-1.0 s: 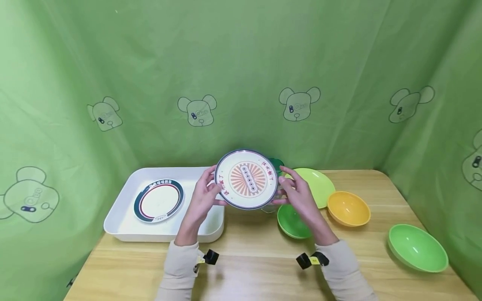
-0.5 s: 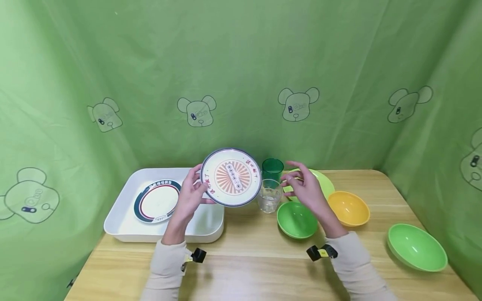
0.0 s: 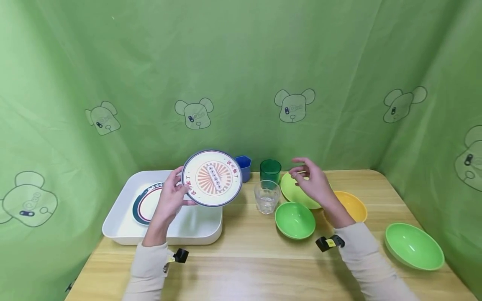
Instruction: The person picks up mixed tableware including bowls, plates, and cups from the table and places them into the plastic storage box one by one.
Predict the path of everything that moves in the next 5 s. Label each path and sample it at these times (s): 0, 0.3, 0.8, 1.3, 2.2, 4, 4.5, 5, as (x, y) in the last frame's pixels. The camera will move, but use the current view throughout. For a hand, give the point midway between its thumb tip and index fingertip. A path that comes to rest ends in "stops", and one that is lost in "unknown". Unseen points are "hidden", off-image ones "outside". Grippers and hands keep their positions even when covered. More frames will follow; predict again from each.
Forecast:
white plate with red sunburst pattern: (212, 178) (203, 179) (189, 185) (180, 190) (164, 197) (151, 203) (153, 204) (155, 204)
left hand: (199, 175) (190, 177) (176, 185) (167, 191) (152, 199) (144, 207) (149, 208) (150, 210)
right hand: (303, 167) (309, 168) (314, 167) (319, 165) (328, 171) unknown

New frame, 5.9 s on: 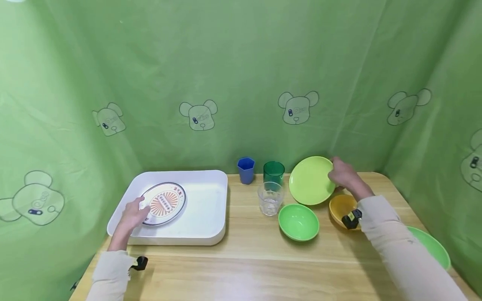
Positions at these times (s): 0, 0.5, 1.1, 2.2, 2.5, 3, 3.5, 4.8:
lime green plate: (313, 181) (316, 176) (322, 171) (313, 168) (308, 169) (301, 169) (290, 172) (276, 170)
left hand: (160, 201) (163, 194) (167, 188) (179, 181) (181, 179) (185, 178) (190, 177) (202, 174)
right hand: (342, 167) (348, 161) (358, 161) (352, 163) (347, 164) (339, 165) (327, 167) (312, 166)

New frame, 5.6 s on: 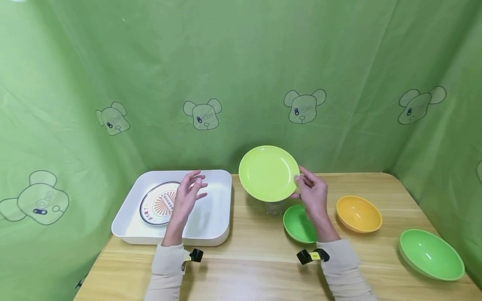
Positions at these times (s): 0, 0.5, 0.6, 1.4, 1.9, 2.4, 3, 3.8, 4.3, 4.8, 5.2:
lime green plate: (269, 173) (258, 177) (257, 178) (248, 182) (245, 185) (244, 184) (226, 179) (198, 177) (185, 179) (177, 182) (170, 187)
left hand: (213, 174) (217, 175) (218, 175) (231, 178) (233, 182) (232, 182) (215, 179) (187, 179) (175, 182) (166, 185) (160, 188)
right hand: (308, 171) (297, 174) (296, 174) (287, 177) (284, 179) (283, 179) (281, 181) (288, 191) (299, 192) (311, 191) (315, 196)

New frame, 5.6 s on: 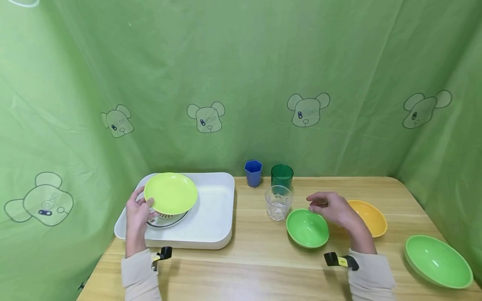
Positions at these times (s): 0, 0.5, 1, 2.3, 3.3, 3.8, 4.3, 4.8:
lime green plate: (171, 193) (166, 197) (165, 200) (167, 204) stops
small green bowl: (307, 228) (307, 228) (307, 228) (309, 224) (312, 207) (311, 195) (306, 190) (311, 185)
left hand: (160, 193) (156, 196) (154, 202) (158, 209) (161, 213) (165, 199) (187, 184) (209, 179)
right hand: (319, 204) (321, 210) (322, 213) (329, 212) (335, 196) (337, 187) (335, 185) (339, 180)

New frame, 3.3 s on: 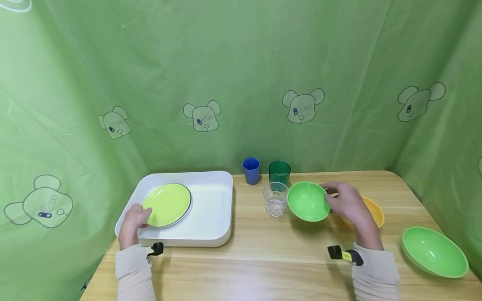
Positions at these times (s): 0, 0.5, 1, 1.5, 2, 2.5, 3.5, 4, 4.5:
small green bowl: (309, 201) (307, 189) (303, 185) (307, 180) (303, 173) (294, 173) (277, 175) (272, 176) (264, 177)
left hand: (161, 212) (165, 199) (186, 183) (207, 177) (212, 175) (220, 174) (238, 172) (251, 172) (261, 174)
right hand: (332, 191) (334, 182) (332, 180) (336, 175) (333, 168) (322, 166) (305, 166) (298, 167) (291, 168)

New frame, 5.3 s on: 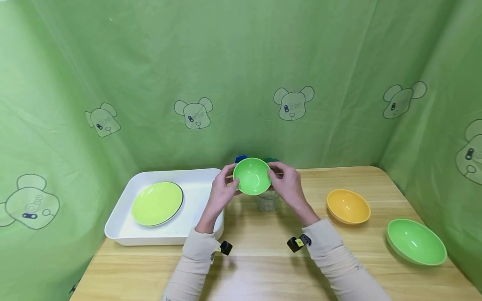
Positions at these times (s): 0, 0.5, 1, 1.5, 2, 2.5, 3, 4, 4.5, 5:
small green bowl: (252, 176) (250, 177) (238, 176) (224, 174) (211, 174) (206, 178) (206, 182) (204, 186) stops
left hand: (250, 172) (247, 172) (236, 172) (223, 171) (210, 174) (206, 178) (207, 180) (206, 183) (205, 185) (205, 177)
right hand: (278, 168) (275, 169) (274, 169) (279, 170) (287, 170) (296, 170) (311, 172) (334, 177) (345, 184) (352, 188)

